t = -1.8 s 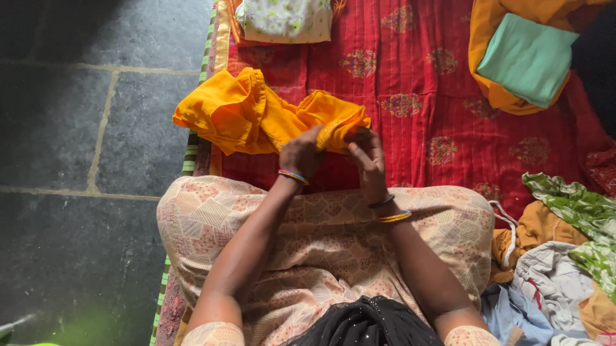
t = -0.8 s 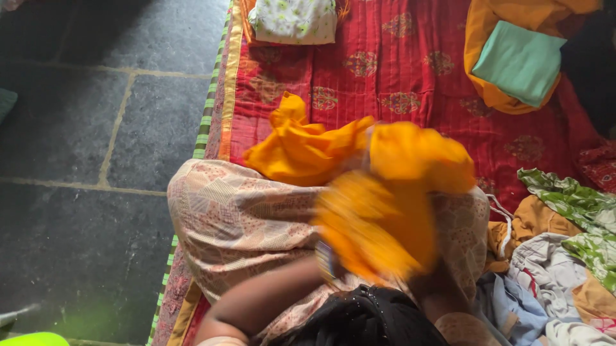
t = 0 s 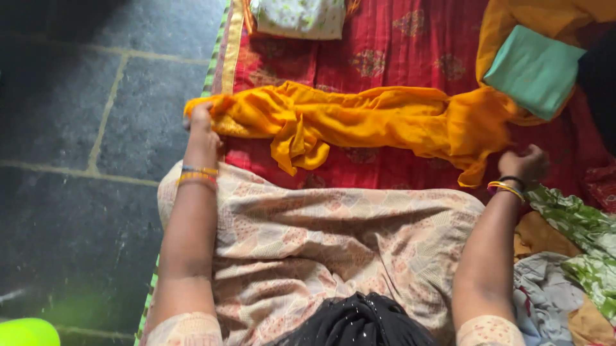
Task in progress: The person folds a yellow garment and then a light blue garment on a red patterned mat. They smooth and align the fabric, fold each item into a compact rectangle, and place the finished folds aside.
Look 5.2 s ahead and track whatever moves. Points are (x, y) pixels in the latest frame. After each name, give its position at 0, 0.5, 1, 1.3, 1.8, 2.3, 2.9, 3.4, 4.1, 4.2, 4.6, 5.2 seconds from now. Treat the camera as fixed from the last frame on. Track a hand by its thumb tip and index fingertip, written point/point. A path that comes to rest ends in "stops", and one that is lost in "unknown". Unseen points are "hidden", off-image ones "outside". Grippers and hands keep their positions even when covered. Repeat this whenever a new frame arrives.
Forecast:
yellow embroidered tunic: (354, 120) (352, 120) (356, 123) (345, 122) (346, 125) (352, 124) (353, 134) (354, 128) (356, 126) (356, 125) (290, 116) (335, 49)
left hand: (226, 90)/(211, 81) (296, 171)/(291, 127) (284, 143)/(288, 135) (211, 88)/(209, 74) (277, 117)/(274, 100) (283, 154)/(283, 134) (236, 109)/(207, 93) (238, 126)/(197, 115) (228, 105)/(227, 100) (212, 103)/(212, 93) (15, 53)/outside outside
right hand: (524, 147)/(536, 143) (506, 124)/(520, 114) (432, 146)/(440, 122) (475, 133)/(479, 119) (450, 119)/(462, 104) (464, 154)/(461, 153) (463, 127)/(456, 128) (355, 171)/(354, 156) (371, 162)/(363, 148) (375, 155)/(365, 143) (439, 115)/(435, 108) (583, 97)/(582, 80)

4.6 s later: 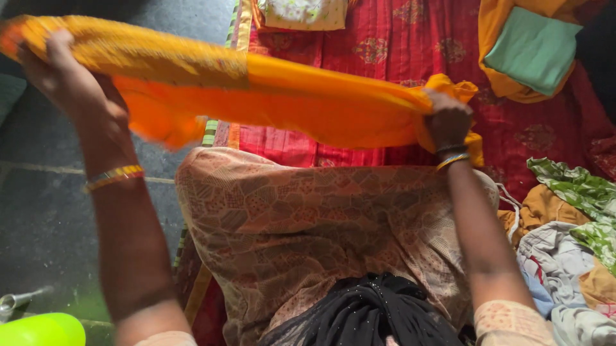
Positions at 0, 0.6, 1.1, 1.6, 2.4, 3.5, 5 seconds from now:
yellow embroidered tunic: (298, 99) (337, 40) (389, 182) (408, 30) (382, 120) (380, 130) (384, 134)
left hand: (65, 39)/(36, 21) outside (238, 163)/(239, 155) (221, 39)/(214, 31) (237, 138)/(230, 102) (320, 120)/(328, 72) (302, 95)/(303, 64)
right hand: (433, 101)/(428, 95) (563, 83)/(561, 68) (566, 183)/(551, 177) (561, 112)/(562, 101) (531, 167)/(525, 163) (459, 103)/(468, 90) (561, 119)/(583, 91)

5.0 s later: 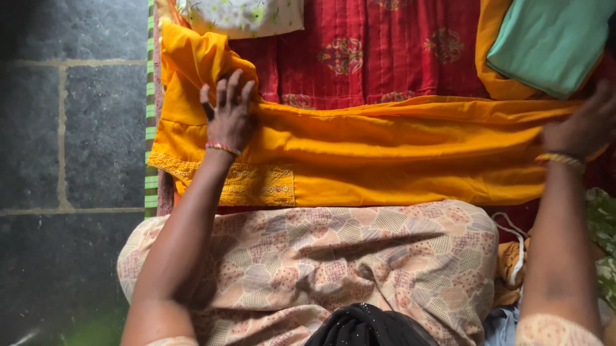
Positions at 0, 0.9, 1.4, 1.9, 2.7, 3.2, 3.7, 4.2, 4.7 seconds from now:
yellow embroidered tunic: (356, 156) (354, 157) (366, 143) (345, 158) (354, 157) (357, 155) (358, 152) (364, 146) (362, 155)
left hand: (255, 118)/(249, 82) (314, 215)/(328, 190) (323, 207)/(329, 204) (334, 221)/(340, 206) (302, 200)/(287, 140) (304, 194)/(288, 135) (307, 190)/(288, 133) (250, 148)/(218, 129) (203, 168)/(167, 163)
right hand: (567, 121)/(597, 88) (514, 161)/(543, 139) (327, 188)/(320, 162) (347, 152)/(345, 125) (444, 123)/(460, 119) (392, 127)/(389, 137) (415, 117)/(418, 112) (518, 159)/(526, 159) (475, 205)/(488, 181)

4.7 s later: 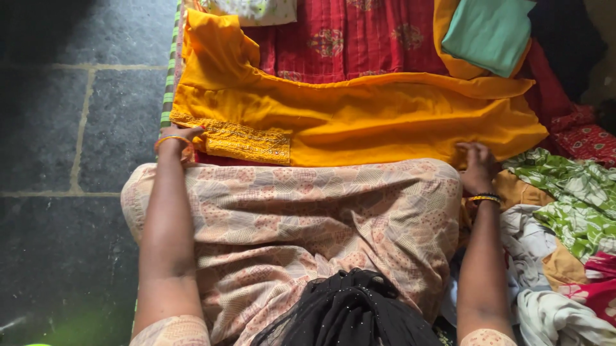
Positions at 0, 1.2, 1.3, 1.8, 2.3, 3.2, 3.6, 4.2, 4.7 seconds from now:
yellow embroidered tunic: (348, 120) (321, 116) (324, 117) outside (328, 101) (325, 102) (325, 104) (329, 110) (329, 113)
left hand: (205, 131)/(172, 127) (93, 63)/(91, 65) (121, 48)/(121, 51) (141, 17)/(107, 11) (172, 137)/(127, 109) (239, 138)/(210, 102) (239, 139)/(211, 101) (249, 134)/(224, 91) (238, 117)/(218, 100)
right hand: (450, 169)/(460, 144) (535, 111)/(530, 109) (526, 93)/(523, 90) (518, 34)/(512, 31) (456, 144)/(452, 136) (245, 137)/(247, 113) (341, 102)/(355, 80) (421, 99)/(448, 91) (422, 99)/(450, 91)

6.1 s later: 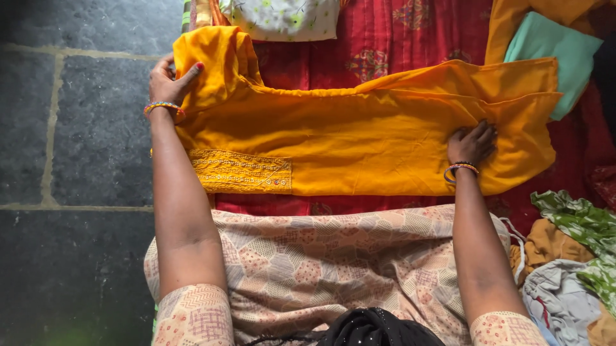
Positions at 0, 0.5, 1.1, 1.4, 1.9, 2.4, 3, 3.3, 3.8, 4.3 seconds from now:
yellow embroidered tunic: (364, 139) (366, 134) (361, 130) (358, 140) (342, 143) (367, 122) (363, 117) (366, 118) (367, 129) (369, 130)
left hand: (200, 66)/(184, 56) (201, 64)/(177, 51) (257, 136)/(267, 119) (269, 140)/(278, 122) (242, 128)/(237, 113) (235, 116)/(224, 110) (249, 146)/(241, 143) (259, 123)/(247, 89) (261, 144)/(250, 97) (265, 147)/(248, 100)
right hand: (463, 128)/(489, 117) (451, 117)/(465, 101) (235, 61)/(257, 79) (198, 45)/(199, 45) (298, 104)/(272, 79) (372, 139)/(363, 137) (345, 141)/(348, 124) (346, 135)/(353, 118) (251, 124)/(258, 103) (256, 128)/(264, 101)

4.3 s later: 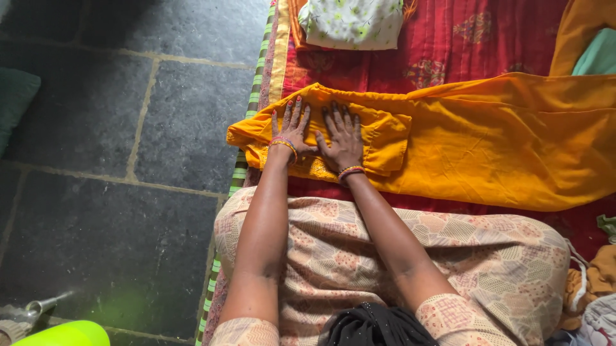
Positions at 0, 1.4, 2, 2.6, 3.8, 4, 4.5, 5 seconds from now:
yellow embroidered tunic: (431, 142) (432, 129) (433, 129) (429, 126) (340, 126) (335, 123) (328, 123) (388, 122)
left hand: (318, 152)/(307, 105) (352, 170)/(341, 131) (357, 171)/(342, 133) (364, 170)/(364, 141) (307, 144)/(269, 107) (290, 133)/(271, 111) (254, 119)/(240, 131) (319, 138)/(298, 127)
right hand: (316, 133)/(326, 106) (396, 167)/(412, 143) (541, 157)/(532, 157) (557, 153)/(557, 138) (392, 138)/(397, 125) (404, 146)/(415, 137) (398, 140)/(403, 142) (473, 142)/(483, 142)

